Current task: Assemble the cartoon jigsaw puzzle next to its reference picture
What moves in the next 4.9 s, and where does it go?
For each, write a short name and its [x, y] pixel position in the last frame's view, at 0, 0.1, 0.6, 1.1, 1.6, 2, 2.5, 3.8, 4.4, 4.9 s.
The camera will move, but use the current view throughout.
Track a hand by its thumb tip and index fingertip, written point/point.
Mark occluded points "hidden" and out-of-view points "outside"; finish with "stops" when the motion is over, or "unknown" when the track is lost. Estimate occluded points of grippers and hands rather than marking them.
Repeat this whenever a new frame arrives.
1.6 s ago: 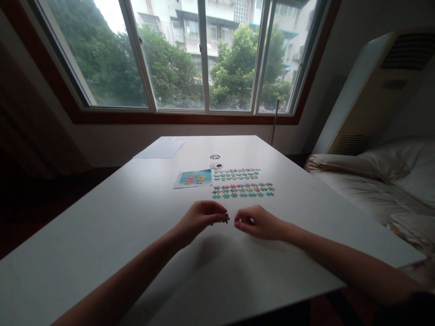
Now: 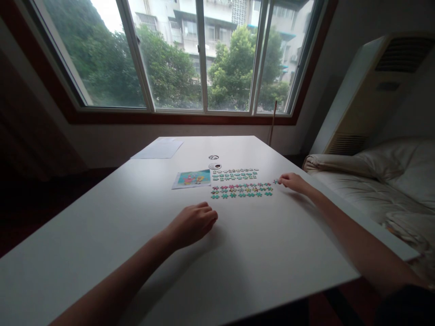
cartoon reference picture: [192, 179] [192, 179] [192, 179] [192, 179] [191, 178] [188, 181] [183, 200] [182, 204] stops
left hand: [213, 219]/[214, 224] [213, 219]/[213, 225] [202, 208]/[205, 200] [194, 201]/[191, 190] [196, 199]/[192, 188] [193, 202]/[190, 191] [183, 235]/[184, 216] [166, 207]/[168, 200] [164, 208]/[166, 200] [159, 205]/[162, 198]
right hand: [278, 181]/[279, 186] [279, 183]/[279, 188] [278, 184]/[279, 185] [274, 184]/[277, 185] [273, 179]/[276, 182] [247, 198]/[249, 200] [219, 243]/[210, 225] [202, 254]/[195, 221] stops

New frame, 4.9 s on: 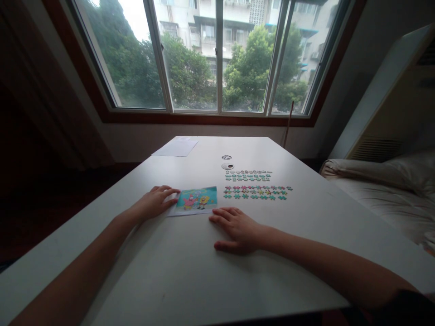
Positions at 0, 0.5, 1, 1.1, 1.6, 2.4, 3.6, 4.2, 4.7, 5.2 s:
teal jigsaw piece: [228, 180] [228, 180] [228, 180] [228, 180] [228, 180] [228, 179] [236, 210] stops
right hand: [215, 250]/[209, 219] [215, 249]/[210, 218] [216, 250]/[210, 218] [216, 249]/[210, 218] [233, 179]/[232, 180] [232, 182]/[232, 182] [239, 212]/[235, 209] stops

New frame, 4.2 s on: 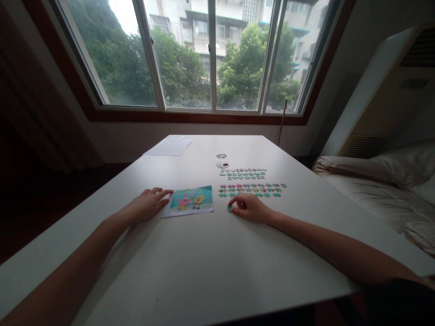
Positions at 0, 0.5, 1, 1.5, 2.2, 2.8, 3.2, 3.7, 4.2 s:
teal jigsaw piece: [234, 174] [234, 174] [234, 174] [234, 174] [234, 174] [234, 172] [254, 203] [255, 208] [255, 207]
right hand: [234, 210]/[230, 207] [234, 210]/[230, 208] [234, 210]/[230, 208] [234, 210]/[230, 206] [238, 173]/[236, 174] [236, 175]/[237, 174] [253, 201]/[251, 202] [259, 209]/[256, 205] [259, 209]/[255, 206]

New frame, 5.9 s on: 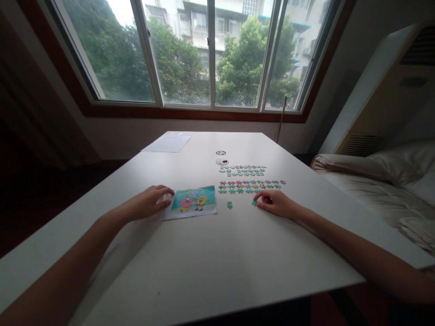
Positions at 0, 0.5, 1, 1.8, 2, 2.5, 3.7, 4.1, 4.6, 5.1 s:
light green jigsaw piece: [259, 167] [259, 167] [259, 167] [257, 165] [250, 166] [230, 221] stops
right hand: [258, 205]/[255, 202] [258, 205]/[254, 202] [263, 166]/[262, 167] [256, 165]/[257, 164] [249, 167]/[249, 166] [231, 224]/[230, 221] [256, 204]/[252, 200] stops

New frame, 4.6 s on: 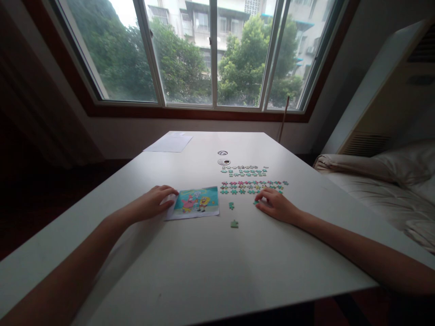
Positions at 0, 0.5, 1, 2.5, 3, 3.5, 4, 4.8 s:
left hand: [174, 201]/[178, 196] [174, 201]/[178, 196] [174, 201]/[178, 197] [223, 239]/[236, 227] [222, 240]/[232, 231] [221, 242]/[231, 234] stops
right hand: [258, 205]/[256, 203] [258, 205]/[256, 203] [258, 205]/[256, 203] [258, 205]/[256, 203] [258, 205]/[256, 203] [258, 205]/[256, 202] [259, 205]/[256, 202] [264, 181]/[261, 181]

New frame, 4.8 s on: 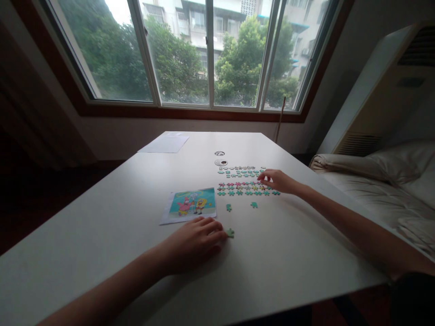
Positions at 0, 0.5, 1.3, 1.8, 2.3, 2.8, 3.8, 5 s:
light green jigsaw piece: [230, 234] [230, 233] [230, 233] [231, 233] [231, 235] [238, 239] [234, 235] [233, 238]
light green jigsaw piece: [263, 168] [263, 168] [265, 167] [249, 208] [248, 226] [239, 225] [266, 229] [267, 232]
left hand: [219, 247]/[228, 241] [219, 247]/[229, 239] [217, 248]/[227, 239] [218, 248]/[228, 240] [218, 248]/[229, 241] [221, 251]/[236, 239] [226, 273]/[239, 248] [225, 274]/[236, 246]
right hand: [262, 182]/[258, 182] [265, 168]/[262, 167] [266, 168]/[266, 167] [252, 209]/[250, 207] [255, 228]/[249, 223] [245, 238]/[240, 238] [269, 227]/[261, 227] [270, 235]/[268, 228]

